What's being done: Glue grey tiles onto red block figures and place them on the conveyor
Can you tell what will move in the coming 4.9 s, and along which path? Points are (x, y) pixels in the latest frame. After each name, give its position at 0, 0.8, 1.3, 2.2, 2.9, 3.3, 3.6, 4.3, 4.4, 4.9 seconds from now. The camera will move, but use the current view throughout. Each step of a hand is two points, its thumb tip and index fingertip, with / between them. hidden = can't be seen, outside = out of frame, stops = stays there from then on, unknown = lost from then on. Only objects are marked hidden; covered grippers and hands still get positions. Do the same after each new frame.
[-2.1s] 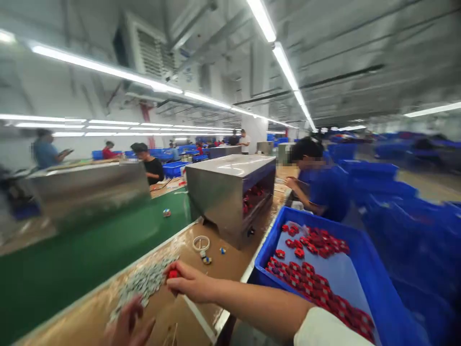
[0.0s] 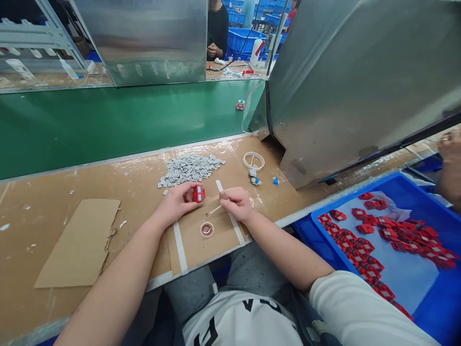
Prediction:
red block figure body: (199, 193) (199, 195) (195, 188) (188, 185) (188, 188) (187, 190) (188, 188) (191, 194) stops
thin glue applicator stick: (215, 210) (210, 192) (208, 226) stops
small grey tile: hidden hidden hidden (203, 173) (191, 185) (191, 186) (192, 186) (195, 193) stops
left hand: (203, 202)/(202, 188) (205, 204)/(203, 191) (202, 198)/(198, 186) (194, 192)/(187, 183) (188, 193)/(190, 181) (184, 193)/(190, 181) (184, 194)/(190, 181) (191, 195)/(196, 182) stops
right hand: (217, 199)/(230, 207) (213, 188)/(225, 197) (207, 224)/(224, 222) (200, 172)/(202, 176) (193, 185)/(198, 190) (193, 187)/(198, 193) (193, 186)/(197, 192) (196, 194)/(197, 196) (196, 194)/(198, 197) (195, 194)/(200, 199)

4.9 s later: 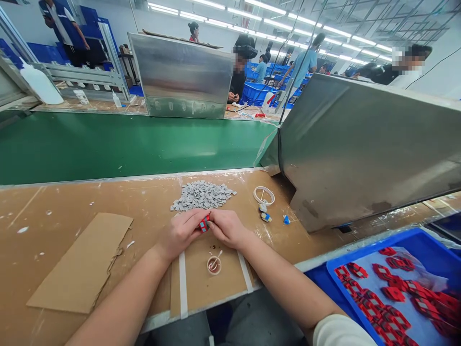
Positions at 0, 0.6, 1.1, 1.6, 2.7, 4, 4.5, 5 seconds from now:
red block figure body: (205, 224) (206, 223) (206, 227) (198, 224) (196, 225) (200, 227) (199, 231) (199, 236)
small grey tile: (209, 222) (209, 223) (209, 227) (201, 223) (196, 225) (200, 223) (200, 228) (200, 235)
left hand: (204, 226)/(212, 212) (204, 224)/(211, 212) (204, 228)/(213, 216) (201, 216)/(202, 231) (195, 209)/(193, 228) (197, 213)/(192, 231) (199, 215)/(198, 237) (201, 219)/(198, 242)
right hand: (208, 223)/(211, 229) (210, 223)/(211, 227) (211, 227)/(213, 232) (210, 220)/(209, 218) (202, 226)/(207, 229) (208, 225)/(210, 230) (206, 230)/(210, 233) (208, 236)/(210, 240)

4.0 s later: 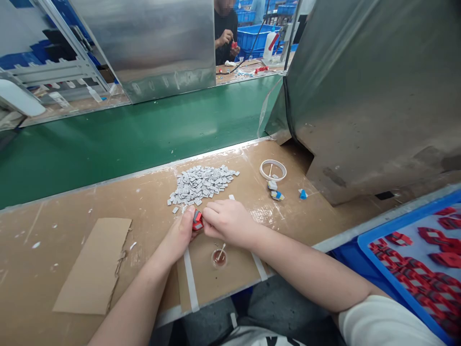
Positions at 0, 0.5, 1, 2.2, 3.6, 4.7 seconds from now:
red block figure body: (197, 221) (197, 226) (197, 232) (187, 213) (202, 220) (202, 217)
small grey tile: (197, 216) (197, 223) (198, 231) (181, 212) (204, 221) (206, 217)
left hand: (192, 206)/(191, 225) (193, 209)/(198, 232) (195, 214)/(198, 237) (192, 226)/(197, 205) (205, 221)/(207, 204) (204, 222)/(206, 202)
right hand: (206, 218)/(210, 223) (204, 224)/(209, 227) (206, 231)/(211, 234) (216, 245)/(234, 235) (207, 219)/(210, 222) (209, 216)/(214, 220)

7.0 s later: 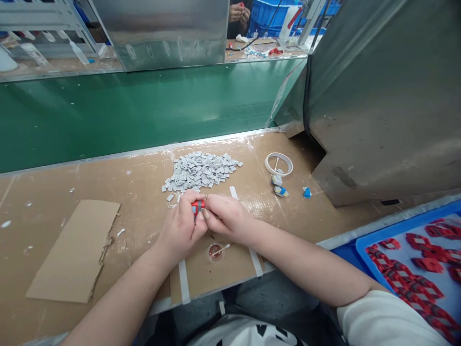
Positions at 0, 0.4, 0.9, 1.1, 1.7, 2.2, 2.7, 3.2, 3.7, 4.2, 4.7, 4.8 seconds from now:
red block figure body: (197, 207) (192, 209) (185, 197) (193, 205) (203, 207) stops
thin glue applicator stick: (222, 249) (222, 249) (221, 249) (220, 250) (221, 229) (215, 207) (214, 209) (218, 244) (222, 233) (220, 247) (219, 206) (217, 205)
small grey tile: (198, 207) (187, 207) (178, 197) (186, 205) hidden hidden hidden hidden hidden hidden hidden hidden
left hand: (201, 211)/(201, 198) (191, 210)/(196, 202) (199, 205)/(192, 190) (208, 214)/(201, 192) (217, 224)/(212, 201) (218, 223)/(213, 204) stops
right hand: (204, 212)/(215, 219) (211, 212)/(216, 221) (220, 251)/(238, 253) (217, 247)/(230, 249) (225, 221)/(242, 232) (217, 203)/(230, 214) (214, 206)/(229, 217) (219, 245)/(236, 246) (224, 228)/(242, 233) (219, 244)/(236, 245) (225, 199)/(239, 212) (222, 198)/(236, 211)

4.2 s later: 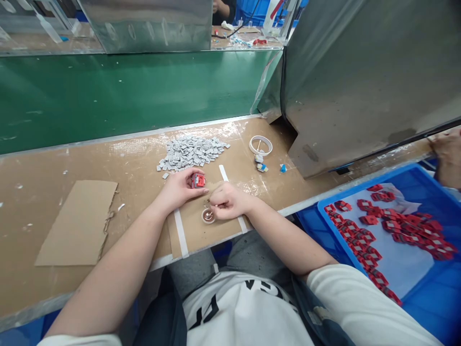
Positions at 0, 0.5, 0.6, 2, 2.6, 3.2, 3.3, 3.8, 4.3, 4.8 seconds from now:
red block figure body: (197, 181) (197, 180) (198, 180) (199, 183) (195, 177) (192, 176) (190, 175) (186, 185) (185, 195) (181, 175)
thin glue applicator stick: (212, 210) (210, 177) (209, 176) (208, 175) (214, 214) stops
grey, yellow and blue figure head: (261, 167) (261, 167) (261, 167) (261, 167) (261, 167) (232, 164) (220, 159) (194, 162) (189, 185) (181, 168)
left hand: (210, 192)/(205, 176) (212, 192)/(205, 177) (212, 192)/(205, 177) (211, 192)/(205, 179) (210, 185)/(199, 174) (206, 184)/(197, 173) (203, 182)/(195, 171) (188, 196)/(191, 191) (181, 204)/(187, 202) (192, 180)/(188, 179)
right hand: (211, 209)/(225, 208) (215, 171)/(227, 182) (213, 171)/(225, 181) (211, 171)/(224, 181) (233, 183)/(239, 181) (233, 167)/(226, 159) (223, 157)/(213, 153) (194, 172)/(191, 162) (194, 193)/(185, 185) (192, 186)/(174, 163)

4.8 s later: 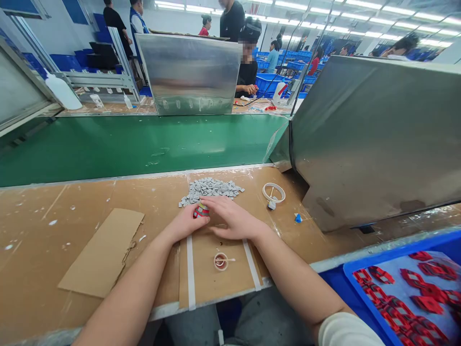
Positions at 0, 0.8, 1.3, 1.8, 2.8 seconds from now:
red block figure body: (201, 213) (208, 230) (214, 242) (213, 247) (214, 242)
grey, yellow and blue figure head: (202, 208) (207, 218) (213, 228) (212, 233) (212, 229)
left hand: (210, 220)/(206, 217) (217, 241)/(198, 225) (221, 251)/(197, 239) (222, 252)/(197, 244) (220, 245)/(198, 241)
right hand: (209, 226)/(198, 203) (206, 240)/(200, 208) (212, 262)/(218, 230) (207, 269)/(219, 239) (205, 259)/(220, 236)

